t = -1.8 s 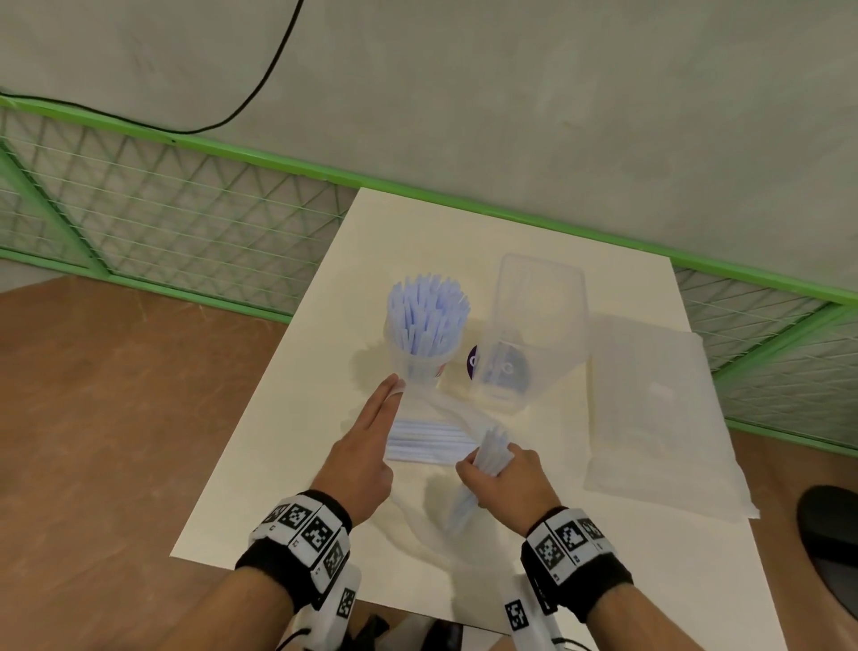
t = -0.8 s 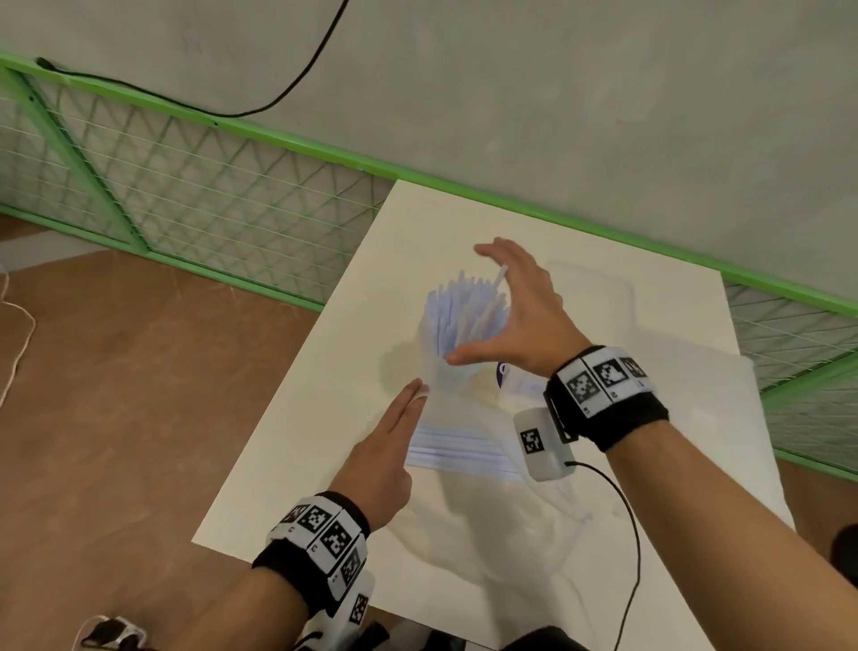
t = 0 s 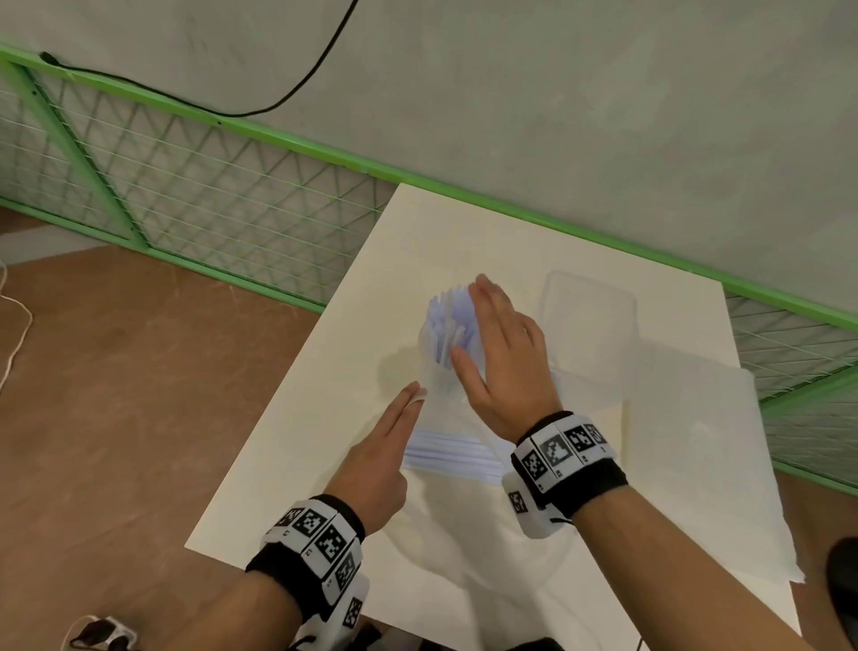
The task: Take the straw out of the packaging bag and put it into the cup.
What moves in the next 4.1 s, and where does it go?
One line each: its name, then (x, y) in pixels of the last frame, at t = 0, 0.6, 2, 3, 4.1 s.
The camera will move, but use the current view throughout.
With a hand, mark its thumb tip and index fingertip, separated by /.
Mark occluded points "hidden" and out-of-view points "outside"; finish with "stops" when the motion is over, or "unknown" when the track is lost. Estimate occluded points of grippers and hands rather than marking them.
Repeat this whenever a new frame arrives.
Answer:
bundle of pale blue straws: hidden hidden (425, 477) (488, 479) (492, 309)
right hand: (460, 342)/(473, 289) (440, 352)/(451, 305) (447, 482)/(445, 480) (456, 469)/(469, 484) (465, 307)/(470, 303)

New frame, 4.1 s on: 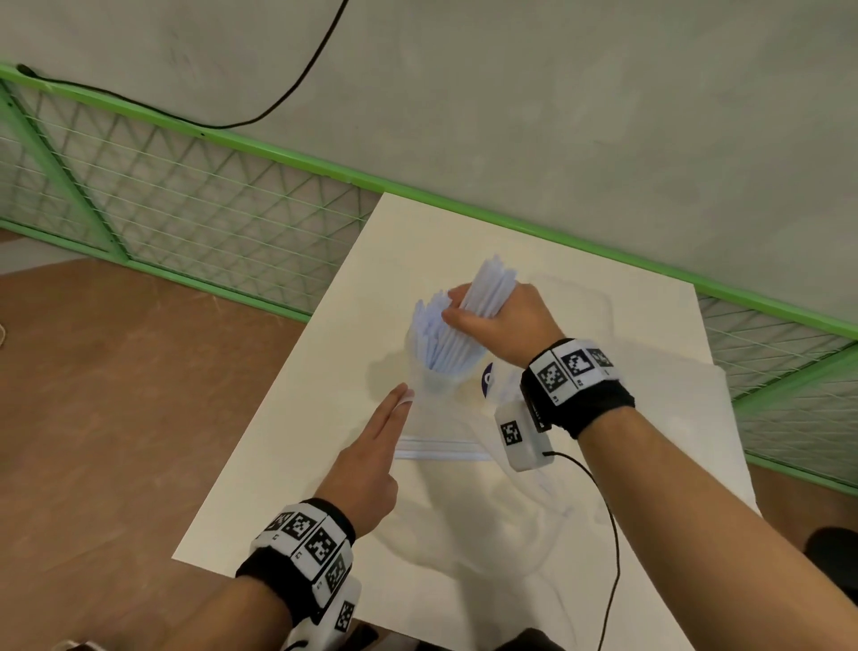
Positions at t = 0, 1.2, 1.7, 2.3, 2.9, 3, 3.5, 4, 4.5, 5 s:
small bundle of pale blue straws: (445, 450) (445, 450) (445, 450) (445, 450) (445, 450) (445, 450) (462, 450) (475, 450) (519, 453) (536, 455)
thin clear plastic straw bag: (469, 494) (467, 496) (465, 496) (466, 495) (465, 491) (463, 489) (477, 486) (443, 485) stops
left hand: (375, 478)/(414, 394) (376, 481)/(413, 395) (370, 483)/(412, 397) (373, 481)/(415, 395) (374, 476)/(412, 391) (372, 475)/(410, 388) (376, 485)/(423, 396) (376, 463)/(404, 388) (375, 493)/(420, 426) (394, 515)/(415, 485)
right hand: (449, 309)/(454, 306) (445, 371)/(446, 314) (458, 394)/(455, 331) (443, 370)/(445, 302) (449, 380)/(425, 332) (447, 391)/(420, 374) (417, 463)/(404, 445) (446, 439)/(439, 455) (505, 417)/(503, 434) (518, 440)/(522, 448)

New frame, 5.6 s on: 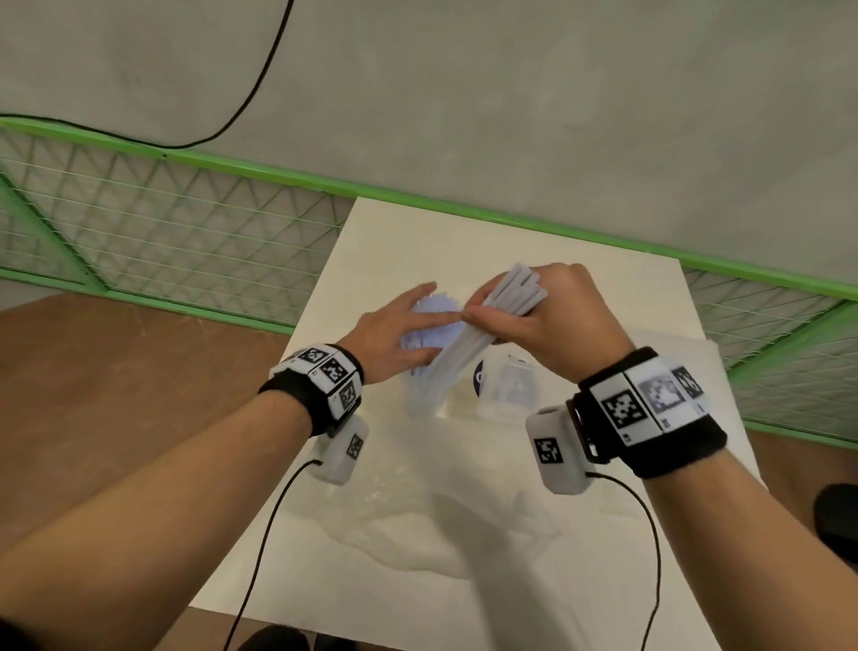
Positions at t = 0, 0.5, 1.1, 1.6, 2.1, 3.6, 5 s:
small bundle of pale blue straws: (473, 336) (445, 328) (436, 334) (429, 339) hidden hidden hidden
left hand: (445, 357)/(458, 313) (420, 299)/(442, 290) (431, 337)/(440, 319) (420, 330)/(438, 312) (425, 338)/(433, 312) (387, 398)/(416, 342) unknown
right hand: (467, 308)/(473, 320) (420, 342)/(432, 326) (451, 339)/(444, 322) (446, 349)/(437, 335) (440, 349)/(438, 313) (457, 417)/(442, 345) unknown

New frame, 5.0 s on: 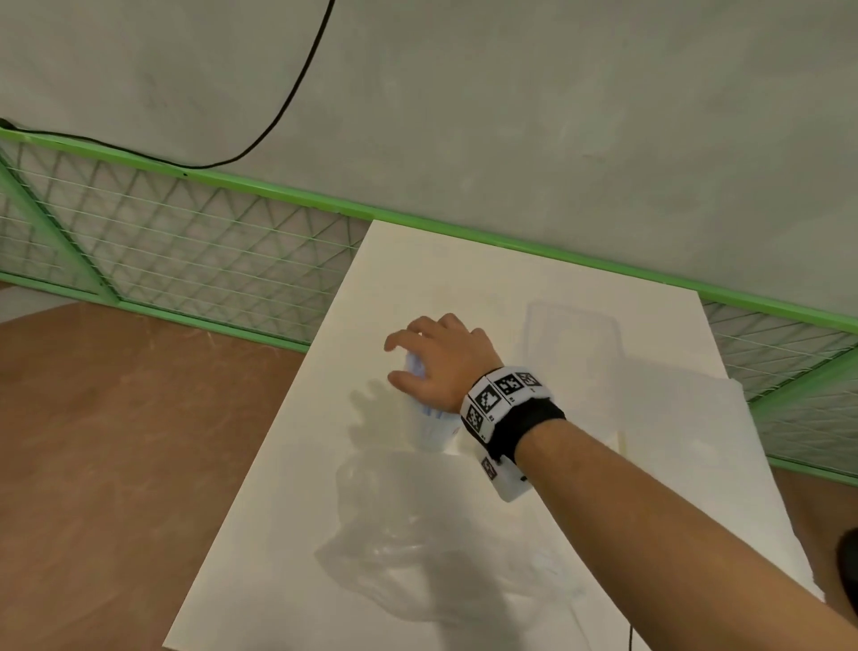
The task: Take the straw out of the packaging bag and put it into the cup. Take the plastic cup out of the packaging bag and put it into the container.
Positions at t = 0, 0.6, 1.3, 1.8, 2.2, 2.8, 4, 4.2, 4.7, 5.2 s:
translucent pack of clear plastic items: (708, 450) (708, 450) (708, 450) (708, 450) hidden hidden hidden (523, 507) (534, 506) (546, 490)

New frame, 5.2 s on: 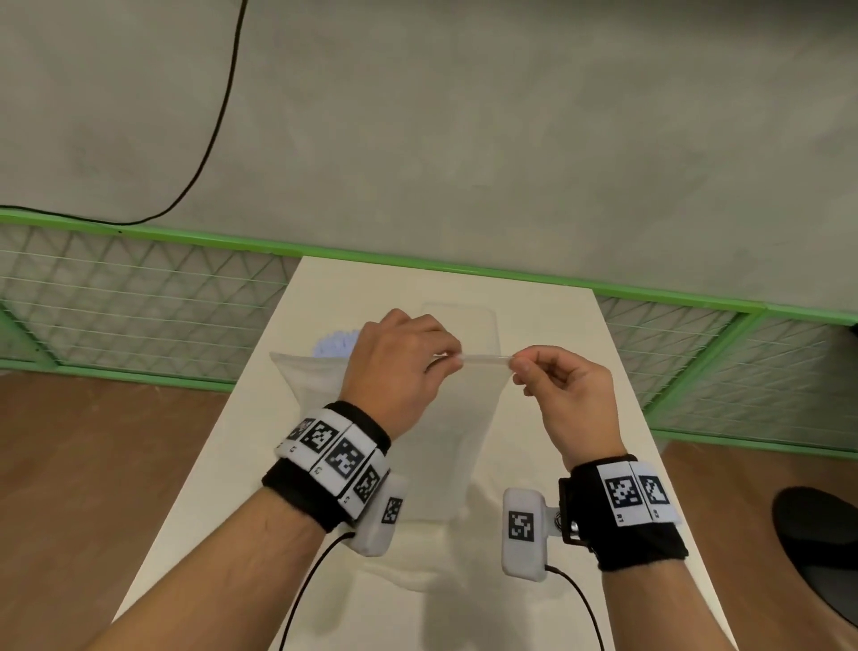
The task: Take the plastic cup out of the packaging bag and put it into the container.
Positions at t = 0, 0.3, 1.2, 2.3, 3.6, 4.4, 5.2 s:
translucent pack of clear plastic items: (409, 432) (410, 419) (420, 420) (411, 481) (409, 463) (412, 448) (411, 459)
left hand: (464, 355)/(459, 358) (338, 348)/(334, 354) (352, 424)/(395, 377) (337, 447)/(375, 443) (359, 464)/(370, 430) (364, 473)/(384, 469) (380, 515)/(365, 419)
right hand: (516, 363)/(514, 365) (534, 352)/(529, 353) (472, 458)/(439, 379) (497, 494)/(447, 448) (467, 446)/(465, 424) (479, 468)/(449, 471) (439, 522)/(461, 430)

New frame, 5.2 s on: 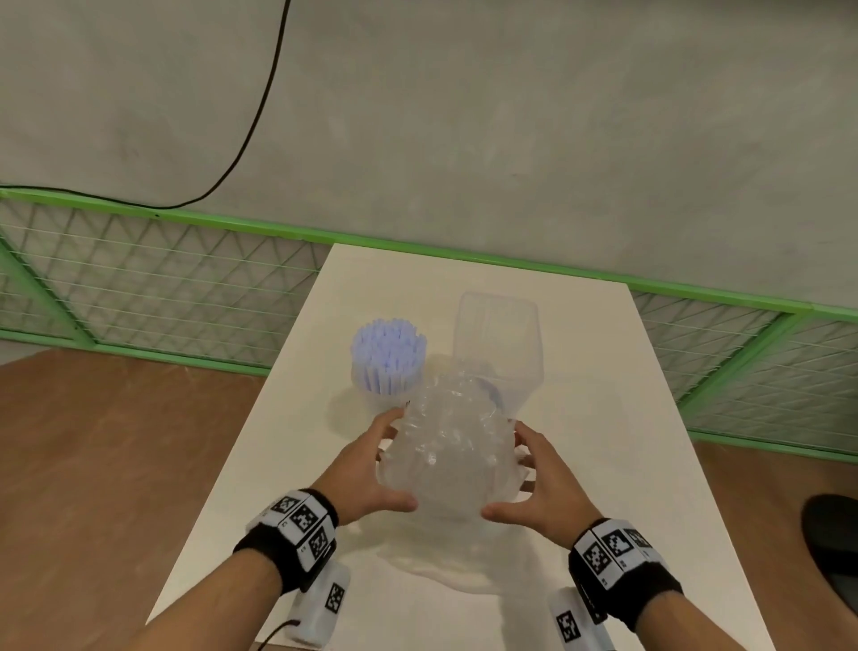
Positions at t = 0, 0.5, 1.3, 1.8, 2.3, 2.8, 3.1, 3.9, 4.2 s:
translucent pack of clear plastic items: (452, 451) (453, 457) (454, 444) (464, 452) (463, 461) (459, 442) (437, 443) (434, 448) (429, 446)
left hand: (421, 505)/(406, 409) (422, 523)/(418, 418) (445, 515)/(422, 426) (456, 524)/(430, 430) (438, 537)/(421, 430) (445, 503)/(416, 431) (439, 523)/(407, 437) (425, 500)/(400, 452) (422, 499)/(402, 455)
right hand: (480, 515)/(502, 424) (476, 531)/(493, 437) (441, 509)/(477, 431) (462, 516)/(490, 421) (464, 515)/(494, 424) (450, 501)/(479, 426) (424, 504)/(460, 428) (498, 460)/(483, 405) (493, 453)/(481, 415)

